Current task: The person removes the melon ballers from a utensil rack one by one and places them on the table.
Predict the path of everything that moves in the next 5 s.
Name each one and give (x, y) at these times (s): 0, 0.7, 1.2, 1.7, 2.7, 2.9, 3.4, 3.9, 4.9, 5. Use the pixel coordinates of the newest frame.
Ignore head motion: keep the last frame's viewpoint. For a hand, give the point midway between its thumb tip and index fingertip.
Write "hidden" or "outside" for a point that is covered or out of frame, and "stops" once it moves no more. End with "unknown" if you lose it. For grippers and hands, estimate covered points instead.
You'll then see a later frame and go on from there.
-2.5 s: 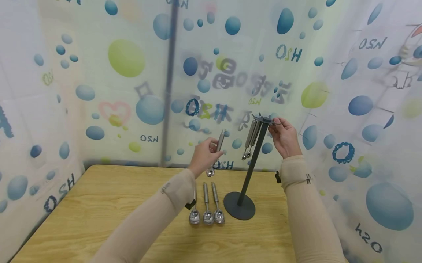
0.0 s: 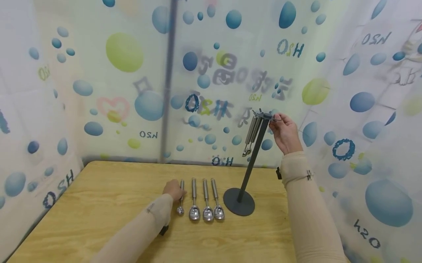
steel melon baller: (249, 134) (249, 134) (249, 134) (249, 134) (252, 132) (253, 132) (249, 131) (243, 132) (219, 138) (217, 139)
left hand: (180, 192) (178, 185) (209, 158) (230, 140) (249, 129) (250, 129) (247, 126) (241, 126) (218, 134) (216, 135)

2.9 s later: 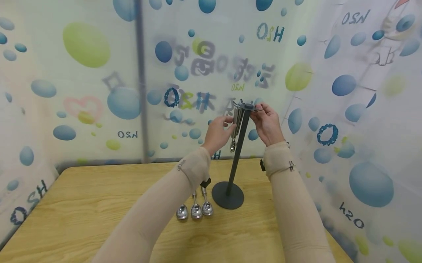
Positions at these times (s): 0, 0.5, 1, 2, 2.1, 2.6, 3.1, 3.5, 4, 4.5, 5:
steel melon baller: (234, 126) (230, 126) (223, 127) (197, 135) (196, 137) (179, 147) (162, 160) (153, 173) (150, 189) (148, 197) (148, 198)
left hand: (232, 122) (228, 120) (223, 120) (199, 130) (197, 131) (181, 139) (163, 151) (154, 166) (150, 181) (149, 192) (149, 190)

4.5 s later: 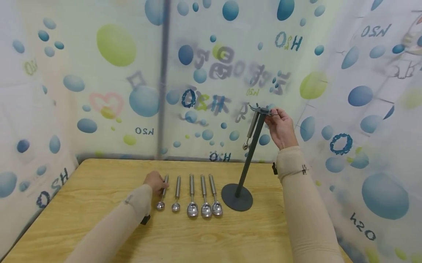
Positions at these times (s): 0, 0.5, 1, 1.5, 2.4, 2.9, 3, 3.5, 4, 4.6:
steel melon baller: (164, 191) (164, 193) (165, 182) stops
left hand: (162, 188) (163, 186) (179, 166) (195, 154) (223, 141) (238, 135) (241, 133) (247, 132) (244, 132) (243, 129)

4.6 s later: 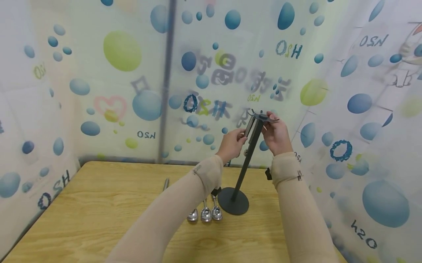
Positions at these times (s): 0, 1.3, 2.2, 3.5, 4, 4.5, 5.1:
steel melon baller: (248, 133) (247, 134) (247, 136) (242, 134) (238, 134) (235, 134) (225, 139)
left hand: (244, 134) (245, 135) (246, 137) (241, 135) (238, 133) (234, 134) (226, 139)

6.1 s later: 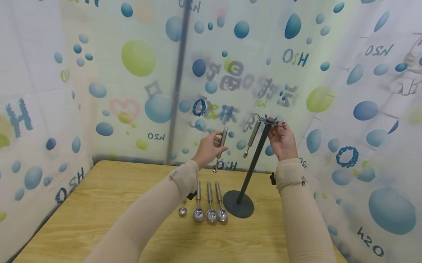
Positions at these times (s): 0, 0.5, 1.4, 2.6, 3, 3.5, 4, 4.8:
steel melon baller: (221, 148) (218, 150) (206, 156) (189, 160) (183, 164) (173, 168) (166, 175) (161, 185)
left hand: (223, 140) (221, 143) (208, 149) (191, 155) (185, 156) (175, 160) (167, 166) (162, 177)

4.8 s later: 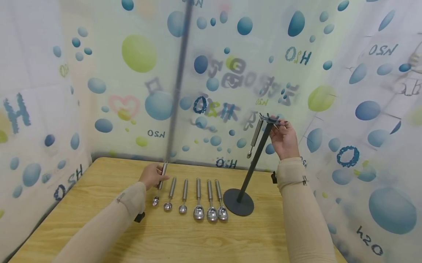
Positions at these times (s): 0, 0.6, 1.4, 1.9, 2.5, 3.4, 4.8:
left hand: (162, 175) (161, 180) (160, 186) (166, 173) (195, 156) (224, 142) (251, 137)

